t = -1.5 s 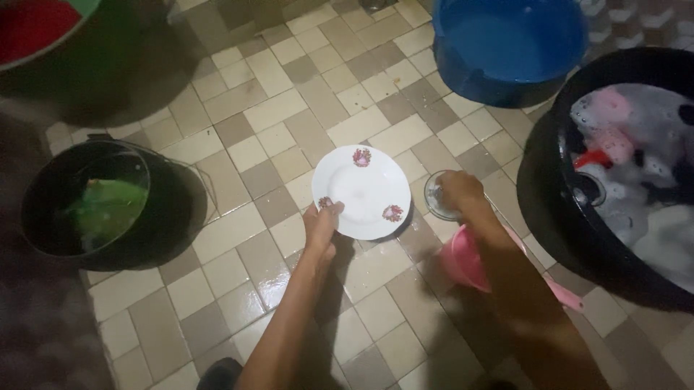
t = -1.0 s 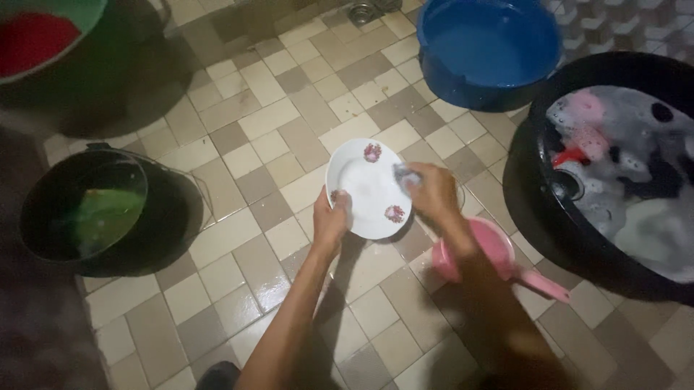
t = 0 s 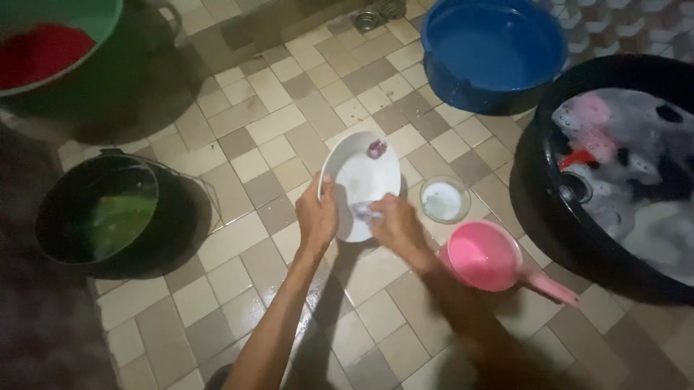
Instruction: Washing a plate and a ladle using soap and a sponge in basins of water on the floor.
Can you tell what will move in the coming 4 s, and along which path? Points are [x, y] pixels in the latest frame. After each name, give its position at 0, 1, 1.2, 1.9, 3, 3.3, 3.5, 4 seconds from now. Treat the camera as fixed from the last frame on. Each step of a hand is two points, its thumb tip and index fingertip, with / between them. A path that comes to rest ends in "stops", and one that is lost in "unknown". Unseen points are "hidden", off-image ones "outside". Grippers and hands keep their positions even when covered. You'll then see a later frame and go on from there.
white plate with flower pattern: [361, 186] [372, 198] [382, 191] [365, 166] [369, 174] [376, 194] [379, 206] [383, 207]
gray scrubbing sponge: [365, 212] [397, 192] [366, 172] [369, 204] [362, 200] [394, 161] [367, 187] [398, 161]
left hand: [327, 177]/[333, 177] [340, 183]/[343, 172] [348, 176]/[351, 174] [328, 159]/[330, 151] [329, 161]/[331, 152] [345, 168]/[347, 167] [346, 174]/[351, 179] [342, 172]/[348, 193]
right hand: [375, 216]/[368, 207] [405, 196]/[399, 190] [379, 178]/[371, 169] [375, 212]/[366, 198] [374, 206]/[368, 194] [406, 168]/[397, 157] [383, 194]/[372, 188] [408, 172]/[406, 160]

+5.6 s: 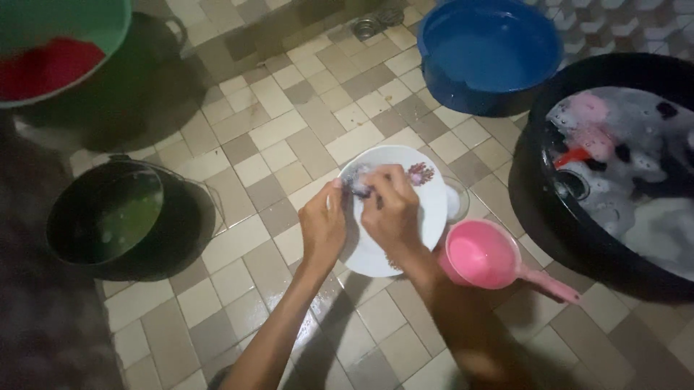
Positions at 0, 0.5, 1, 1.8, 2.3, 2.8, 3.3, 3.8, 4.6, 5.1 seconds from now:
white plate with flower pattern: [390, 210] [388, 215] [372, 200] [382, 202] [367, 181] [346, 169] [346, 169] [376, 190] [387, 219] [387, 207]
gray scrubbing sponge: [359, 182] [398, 154] [440, 164] [433, 141] [383, 180] [342, 217] [338, 222] [365, 163] [386, 150] [348, 168]
left hand: [337, 182]/[345, 181] [352, 188]/[357, 191] [321, 185]/[331, 186] [347, 202]/[349, 204] [333, 191]/[336, 191] [315, 188]/[316, 181] [310, 190]/[314, 195] [339, 195]/[341, 200] [356, 210]/[356, 212] [344, 202]/[347, 206]
right hand: [373, 192]/[366, 179] [406, 169]/[406, 154] [433, 167]/[439, 158] [411, 168]/[447, 139] [387, 198]/[383, 178] [356, 224]/[350, 212] [354, 228]/[347, 222] [380, 179]/[366, 162] [397, 168]/[393, 153] [361, 182]/[354, 166]

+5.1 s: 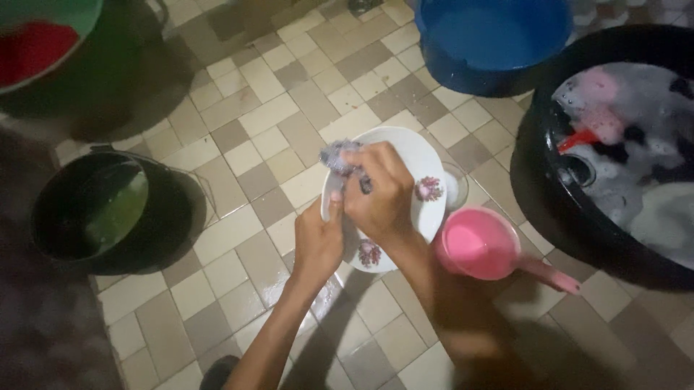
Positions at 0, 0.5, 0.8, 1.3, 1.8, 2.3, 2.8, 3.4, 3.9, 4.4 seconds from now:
white plate with flower pattern: [385, 198] [385, 194] [378, 194] [378, 196] [358, 176] [353, 162] [366, 193] [372, 192] [342, 185] [364, 189]
gray scrubbing sponge: [343, 158] [352, 173] [412, 150] [396, 140] [339, 214] [342, 230] [374, 142] [386, 160] [405, 179] hidden
left hand: [340, 194]/[344, 198] [338, 193]/[342, 206] [335, 193]/[341, 205] [335, 196]/[345, 200] [306, 182]/[317, 197] [298, 175]/[314, 181] [317, 183]/[326, 196] [316, 178]/[323, 198] [287, 180]/[301, 187] [331, 200]/[328, 190]
right hand: [356, 172]/[348, 156] [362, 181]/[360, 168] [414, 163]/[410, 152] [405, 151]/[403, 138] [335, 217]/[330, 203] [338, 232]/[338, 216] [389, 158]/[379, 139] [401, 173]/[391, 158] [402, 188]/[411, 170] [403, 202]/[402, 173]

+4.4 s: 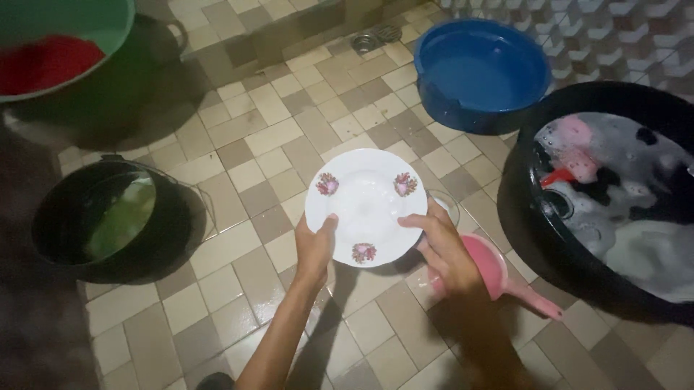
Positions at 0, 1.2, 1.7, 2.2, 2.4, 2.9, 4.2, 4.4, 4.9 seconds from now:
white plate with flower pattern: [365, 207] [372, 213] [371, 224] [380, 219] [379, 221] [382, 228] [383, 213] [387, 214] [375, 204]
gray scrubbing sponge: hidden [449, 255] [434, 220] [431, 223] [435, 218] [443, 192] [378, 174] [355, 191] [361, 207]
left hand: [334, 216]/[330, 207] [369, 204]/[367, 218] [340, 206]/[351, 214] [338, 197]/[356, 202] [340, 199]/[360, 208] [347, 200]/[367, 214] [348, 186]/[357, 222] [349, 183]/[365, 218] [337, 178]/[360, 206]
right hand: [402, 220]/[402, 194] [458, 258]/[449, 251] [433, 226]/[436, 219] [435, 225]/[433, 224] [439, 218]/[444, 216] [445, 197]/[442, 184] [386, 183]/[372, 171] [376, 203]/[351, 187] [373, 217]/[357, 202]

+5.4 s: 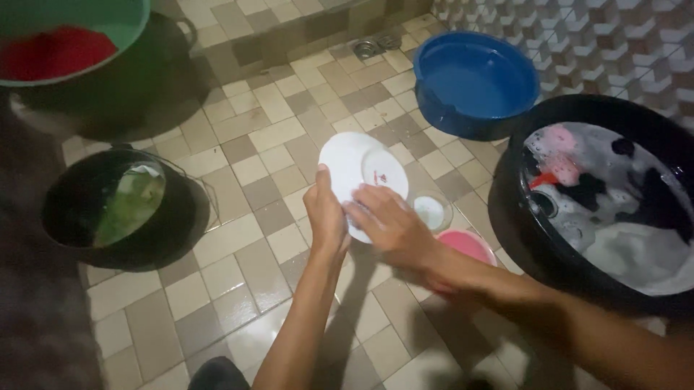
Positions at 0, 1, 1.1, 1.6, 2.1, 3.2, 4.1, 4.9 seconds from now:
white plate with flower pattern: [362, 184] [326, 169] [321, 171] [336, 182] [364, 203] [330, 181] [342, 200] [345, 211]
gray scrubbing sponge: [356, 214] [358, 184] [360, 172] [381, 172] [383, 148] [364, 198] [378, 168] [384, 177]
left hand: [319, 168]/[345, 176] [263, 176]/[286, 158] [259, 174]/[285, 154] [279, 176]/[300, 166] [317, 183]/[339, 202] [282, 166]/[308, 188] [306, 173]/[316, 205] [303, 176]/[315, 209]
right hand: [365, 229]/[350, 203] [364, 199]/[358, 177] [362, 188]/[360, 161] [385, 186]/[387, 159] [388, 159]/[381, 133] [365, 213]/[367, 183] [370, 173]/[379, 162] [383, 181]/[389, 175]

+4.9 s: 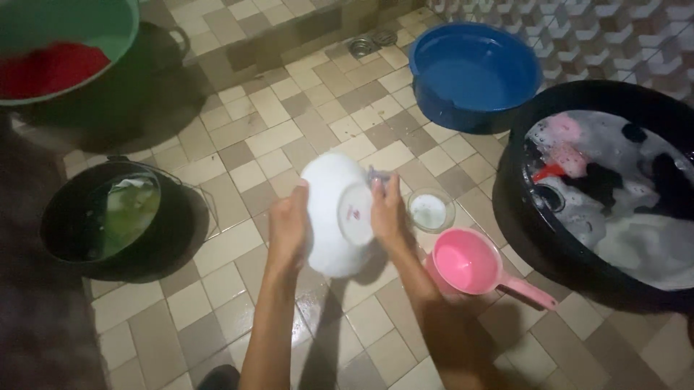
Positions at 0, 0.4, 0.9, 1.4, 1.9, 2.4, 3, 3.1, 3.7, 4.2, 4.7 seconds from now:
white plate with flower pattern: [338, 214] [348, 207] [336, 217] [306, 202] [352, 237] [316, 205] [316, 199] [310, 198] [346, 197] [329, 201] [334, 198]
gray scrubbing sponge: [378, 178] [319, 201] [376, 181] [320, 226] [337, 178] [370, 198] [334, 234] [358, 223] [400, 178] [336, 228] [331, 233]
left hand: [294, 181]/[307, 214] [304, 190]/[328, 202] [293, 187]/[316, 204] [259, 183]/[284, 199] [321, 196]/[327, 228] [262, 184]/[290, 191] [265, 187]/[297, 203] [256, 186]/[285, 188] [290, 196]/[306, 192] [278, 193]/[325, 184] [297, 207]/[312, 202]
right hand: [377, 182]/[383, 176] [322, 208]/[327, 193] [373, 185]/[377, 177] [323, 233]/[322, 215] [336, 181]/[340, 167] [365, 202]/[379, 192] [335, 237]/[335, 222] [353, 225]/[368, 197] [378, 193]/[370, 174] [333, 236]/[331, 220] [329, 244]/[326, 218]

